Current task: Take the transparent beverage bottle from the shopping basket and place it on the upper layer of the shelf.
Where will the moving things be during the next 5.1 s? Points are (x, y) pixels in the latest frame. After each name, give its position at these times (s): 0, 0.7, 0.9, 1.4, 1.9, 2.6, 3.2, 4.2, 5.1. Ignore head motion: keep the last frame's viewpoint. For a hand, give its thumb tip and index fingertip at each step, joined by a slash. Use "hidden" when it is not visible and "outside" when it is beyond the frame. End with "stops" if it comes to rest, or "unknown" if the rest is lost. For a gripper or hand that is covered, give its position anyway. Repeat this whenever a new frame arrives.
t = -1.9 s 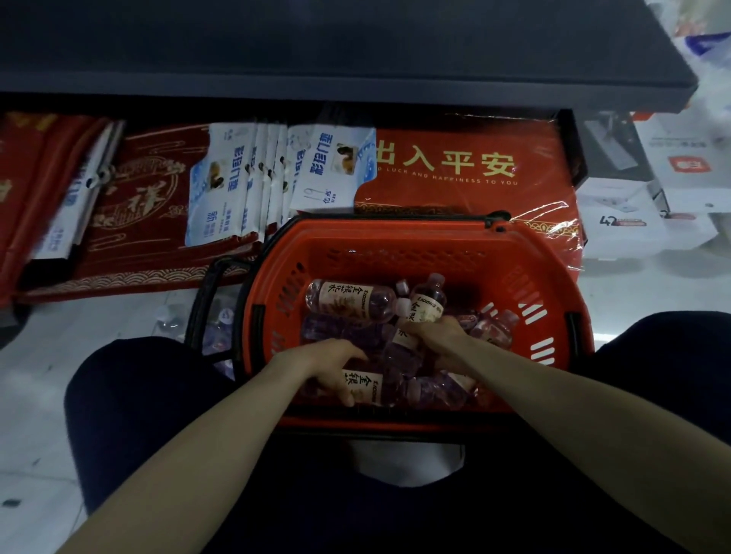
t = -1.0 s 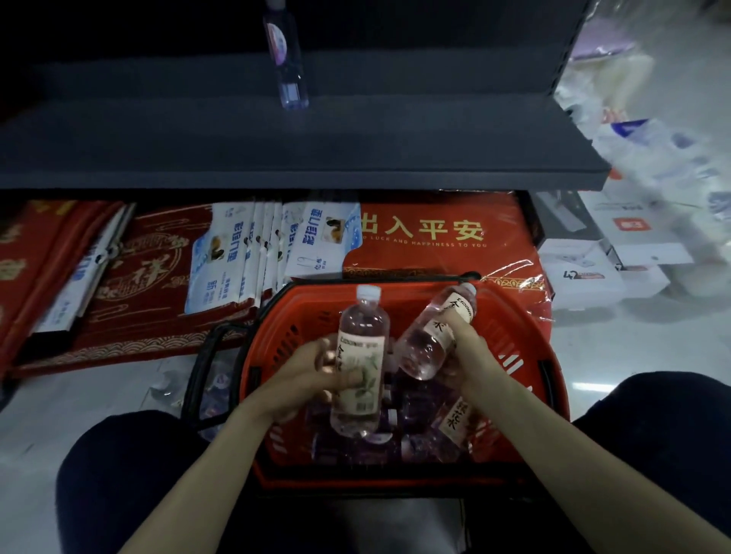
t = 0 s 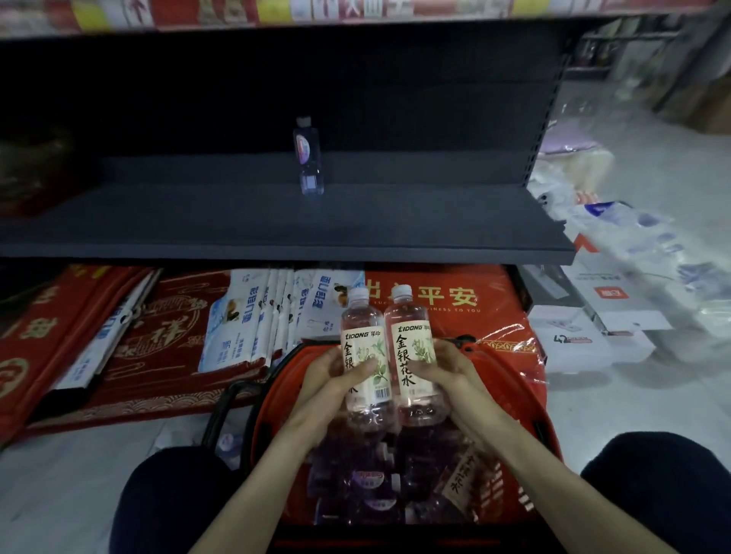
clear bottle with cream floral label: (365, 360) outside outside outside outside outside outside outside hidden
clear bottle with cream floral label: (412, 356) outside outside outside outside outside outside outside hidden
left hand: (378, 365)/(369, 350) outside outside outside outside outside outside outside (373, 357)/(385, 351)
right hand: (409, 370)/(417, 348) outside outside outside outside outside outside outside (398, 367)/(387, 363)

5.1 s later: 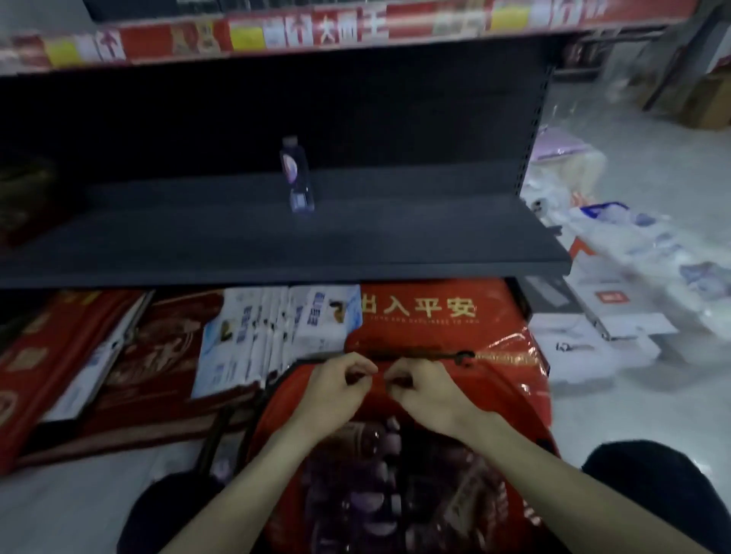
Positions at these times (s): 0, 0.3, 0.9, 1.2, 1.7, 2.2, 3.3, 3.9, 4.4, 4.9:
clear bottle with cream floral label: (356, 440) (356, 440) (353, 441) (352, 439) (358, 438) (367, 394) (325, 100) outside outside outside
clear bottle with cream floral label: (466, 500) (466, 500) (459, 500) (464, 488) (462, 482) (424, 420) (423, 71) outside outside outside
left hand: (367, 380)/(379, 374) (351, 426)/(360, 418) (346, 449)/(354, 405) (327, 460)/(349, 412) (338, 457)/(356, 419) (388, 403)/(376, 385) (380, 124)/(329, 121) outside outside outside
right hand: (394, 390)/(382, 386) (413, 437)/(408, 439) (458, 490)/(465, 497) (448, 492)/(458, 505) (445, 502)/(467, 490) (410, 446)/(429, 397) (379, 128)/(450, 40) outside outside outside

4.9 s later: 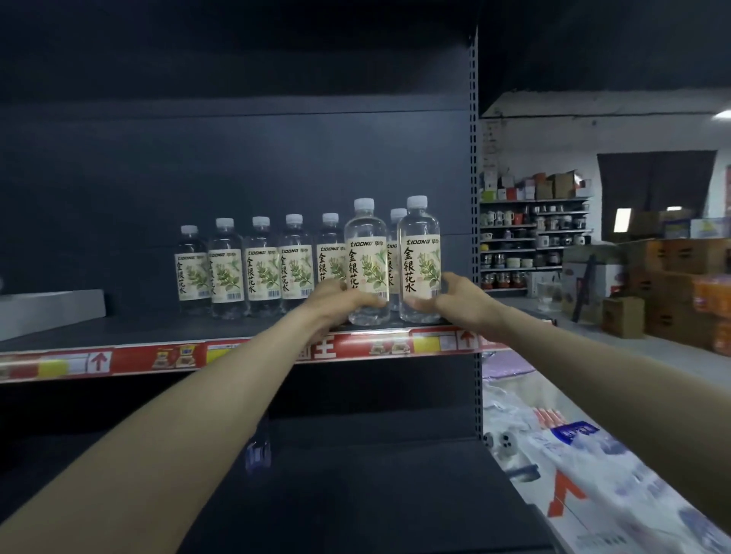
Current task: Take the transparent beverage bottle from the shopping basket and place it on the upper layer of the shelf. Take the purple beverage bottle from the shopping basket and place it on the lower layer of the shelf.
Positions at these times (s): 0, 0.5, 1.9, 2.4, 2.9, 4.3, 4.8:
clear bottle with cream floral label: (367, 263) (367, 262) (367, 260) (372, 277) stops
clear bottle with cream floral label: (419, 260) (408, 260) (406, 259) (409, 276) stops
left hand: (389, 302)/(354, 295) (379, 318)/(366, 307) (377, 311)/(352, 309) (360, 380)/(361, 353) outside outside outside
right hand: (399, 305)/(417, 290) (409, 302)/(415, 300) (404, 303)/(433, 294) (396, 383)/(391, 359) outside outside outside

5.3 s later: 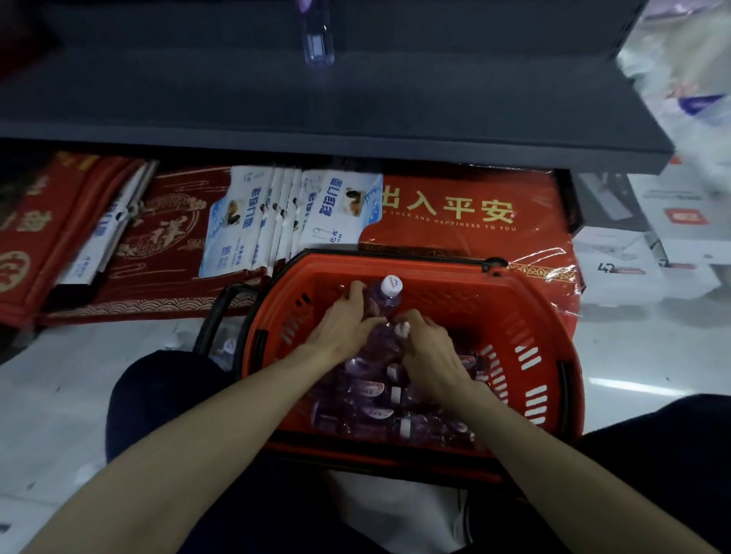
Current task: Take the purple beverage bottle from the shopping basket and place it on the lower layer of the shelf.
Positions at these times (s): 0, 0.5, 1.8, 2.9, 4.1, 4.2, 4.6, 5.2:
purple bottle with white cap: (375, 313) (379, 361) (362, 101) (347, 28) (341, 12) stops
purple bottle with white cap: (382, 348) (423, 374) (410, 124) (387, 28) (378, 12) stops
left hand: (384, 318)/(365, 294) (395, 364)/(372, 336) (381, 137)/(359, 71) (365, 83)/(352, 64) (356, 74)/(332, 49) (356, 76)/(330, 53) (361, 122)/(345, 87) (364, 332)/(366, 311)
right hand: (409, 347)/(399, 327) (414, 367)/(410, 326) (408, 156)/(425, 122) (386, 85)/(400, 69) (371, 75)/(396, 64) (368, 80)/(397, 64) (378, 124)/(402, 91) (416, 345)/(411, 324)

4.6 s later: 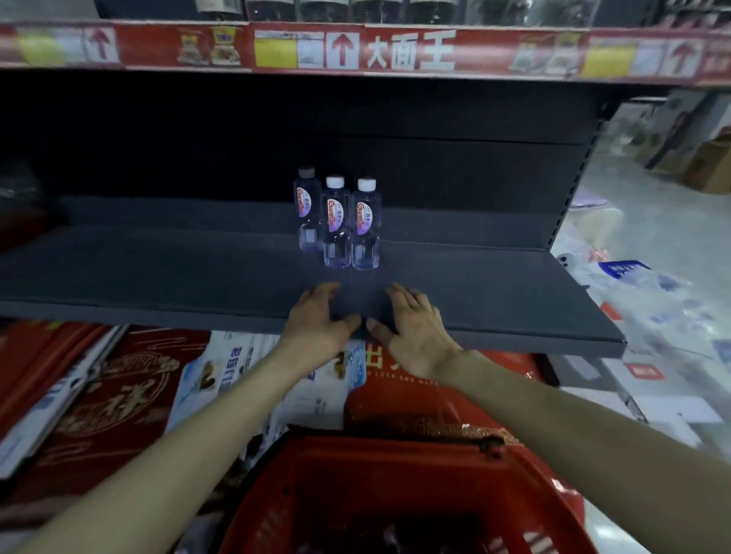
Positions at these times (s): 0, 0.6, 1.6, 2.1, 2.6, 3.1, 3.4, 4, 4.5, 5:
purple bottle with white cap: hidden outside outside outside (395, 473) (388, 416) (399, 427) (402, 333) (403, 260) (401, 249)
purple bottle with white cap: hidden outside outside outside (453, 486) (438, 419) (442, 426) (448, 335) (442, 262) (437, 251)
left hand: (355, 316)/(340, 284) (359, 553)/(359, 515) outside outside (412, 486)/(401, 447) (414, 427)/(382, 395) (430, 442)/(395, 405) (431, 348)/(403, 321) (429, 268)/(401, 242) (415, 286)/(391, 266)
right hand: (371, 318)/(389, 285) outside/(413, 535) outside outside (448, 477)/(450, 473) (429, 409)/(429, 412) (432, 410)/(427, 408) (439, 348)/(447, 319) (432, 271)/(448, 245) (425, 283)/(445, 268)

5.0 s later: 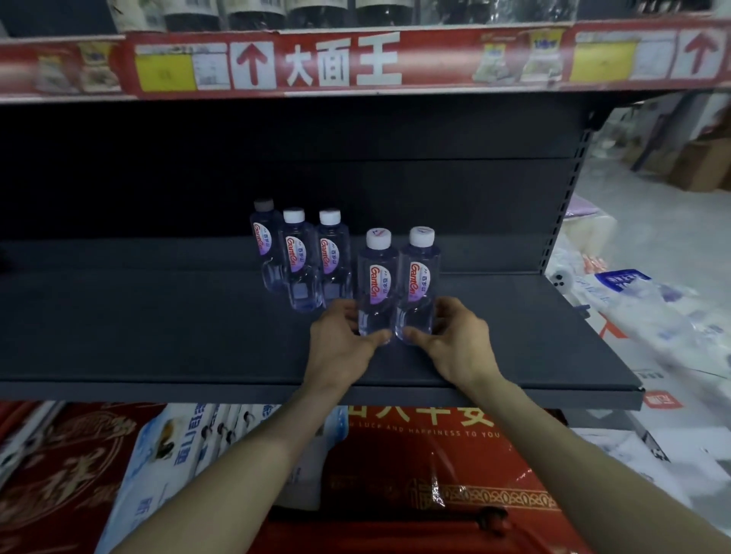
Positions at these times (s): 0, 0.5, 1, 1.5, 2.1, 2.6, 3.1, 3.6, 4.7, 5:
purple bottle with white cap: (377, 286) (372, 262) stops
purple bottle with white cap: (418, 286) (411, 264) (405, 261) stops
purple bottle with white cap: outside outside outside outside outside outside outside outside outside (370, 469)
purple bottle with white cap: outside outside outside outside outside outside outside outside outside (438, 458)
left hand: (392, 333)/(364, 310) (380, 304)/(360, 313) (375, 303)/(354, 307) (376, 319)/(360, 311) outside/(385, 542) outside outside outside outside/(362, 537) (410, 499)/(368, 434)
right hand: (404, 329)/(427, 308) (400, 309)/(422, 293) (400, 310)/(418, 295) (404, 321)/(426, 290) outside outside outside outside outside/(414, 534) (428, 452)/(438, 420)

